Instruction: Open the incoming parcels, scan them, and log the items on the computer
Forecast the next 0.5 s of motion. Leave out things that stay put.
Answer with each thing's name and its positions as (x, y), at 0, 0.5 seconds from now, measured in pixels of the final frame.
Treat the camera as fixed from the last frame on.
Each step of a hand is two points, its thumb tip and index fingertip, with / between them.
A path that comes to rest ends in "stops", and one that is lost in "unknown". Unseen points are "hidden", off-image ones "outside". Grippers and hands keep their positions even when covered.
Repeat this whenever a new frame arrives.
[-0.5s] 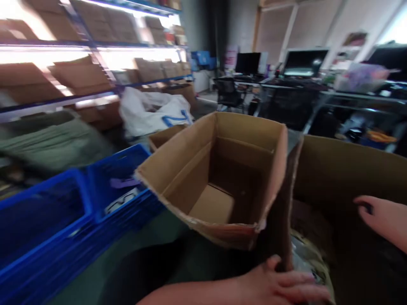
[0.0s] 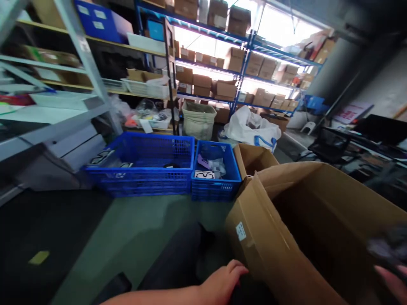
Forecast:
left hand: outside/(248, 274) (190, 260)/(196, 240)

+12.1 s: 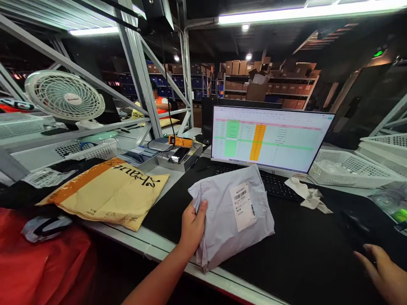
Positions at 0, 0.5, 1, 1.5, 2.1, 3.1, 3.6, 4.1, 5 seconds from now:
pale grey-blue mailer bag: (232, 216) (248, 218) (247, 228) (252, 233) (253, 225) (285, 268) (265, 262) (202, 227) (192, 215)
slim black utility knife: hidden (272, 205) (328, 207) (329, 222) (330, 243) stops
round white cosmetic jar: hidden hidden hidden hidden hidden hidden hidden (277, 272) (272, 206)
white jar lid with lettering: hidden hidden hidden hidden hidden hidden hidden (276, 269) (273, 203)
left hand: (207, 200)/(208, 202) (226, 202)/(225, 211) (216, 207)/(215, 201) (233, 193)/(231, 184) (240, 193)/(236, 190) (306, 301)/(288, 295) (227, 225)/(222, 221) (178, 211)/(172, 216) (245, 218)/(245, 216)

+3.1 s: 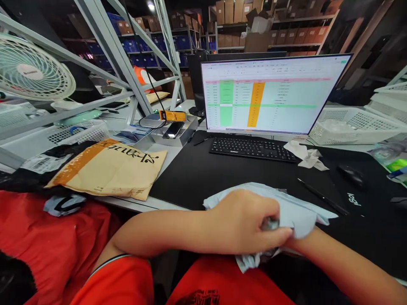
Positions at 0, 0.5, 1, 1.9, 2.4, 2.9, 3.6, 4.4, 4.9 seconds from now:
pale grey-blue mailer bag: (273, 216) (259, 214) (203, 193) (191, 185) stops
round white cosmetic jar: hidden hidden (271, 220) (269, 170) (260, 167) (244, 180) (245, 175) (234, 178) (236, 186)
white jar lid with lettering: hidden hidden (270, 218) (270, 167) (256, 166) (240, 177) (246, 168) (238, 175) (238, 184)
left hand: (291, 238)/(275, 235) (225, 189)/(221, 187) (178, 182)/(174, 187) (242, 182)/(242, 180) (245, 185)/(240, 168) (248, 194)/(240, 165) (240, 182)/(238, 158) (232, 168)/(247, 175) (235, 169)/(246, 174)

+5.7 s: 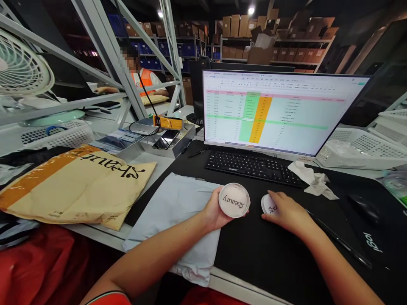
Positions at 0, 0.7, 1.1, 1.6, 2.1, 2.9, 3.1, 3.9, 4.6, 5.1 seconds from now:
round white cosmetic jar: (234, 202) (241, 213) (239, 210) (233, 201) (241, 213) (236, 206) (231, 200) (235, 218) (243, 217) (239, 205)
white jar lid with lettering: (270, 205) (275, 205) (275, 205) (275, 205) (275, 205) (273, 211) (268, 209) (239, 218) (248, 219) hidden
round paper liner with lettering: (234, 201) (242, 213) (241, 209) (234, 228) (247, 209) (236, 204) (231, 198) hidden hidden hidden
grey barcode scanner: outside outside outside outside outside outside outside outside outside (356, 243)
left hand: (227, 186)/(244, 189) (234, 195)/(249, 200) (230, 193)/(248, 197) (221, 186)/(242, 194) (231, 193)/(248, 200) (224, 189)/(244, 195) (220, 186)/(234, 188) (229, 203)/(247, 199) (245, 238)/(247, 201) (247, 220)/(236, 186)
right hand: (263, 209)/(267, 189) (253, 208)/(246, 205) (256, 210)/(252, 211) (238, 266)/(230, 260) (260, 213)/(261, 203) (259, 202)/(262, 183) (271, 224)/(267, 193) (228, 238)/(244, 203) (253, 208)/(233, 199) unknown

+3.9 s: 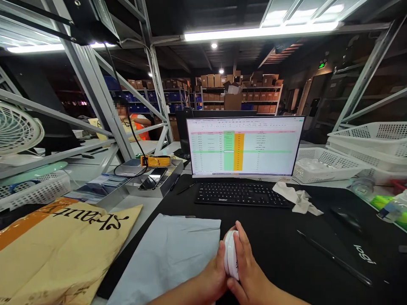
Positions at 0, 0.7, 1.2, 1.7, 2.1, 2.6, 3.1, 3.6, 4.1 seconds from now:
round white cosmetic jar: (229, 255) (238, 253) (233, 239) (240, 246) (240, 248) (242, 253) (241, 254) stops
white jar lid with lettering: (234, 255) (244, 254) hidden hidden hidden hidden hidden hidden hidden
grey barcode scanner: hidden outside (363, 269) (291, 265) (336, 241) outside stops
left hand: (221, 238)/(240, 230) (245, 280)/(240, 233) (243, 255)/(227, 218) (245, 267)/(237, 227) (244, 272)/(238, 228) (245, 286)/(239, 231) (246, 280)/(240, 232) (245, 279)/(238, 233) (239, 284)/(240, 234)
right hand: (225, 284)/(235, 235) (244, 239)/(225, 234) unknown

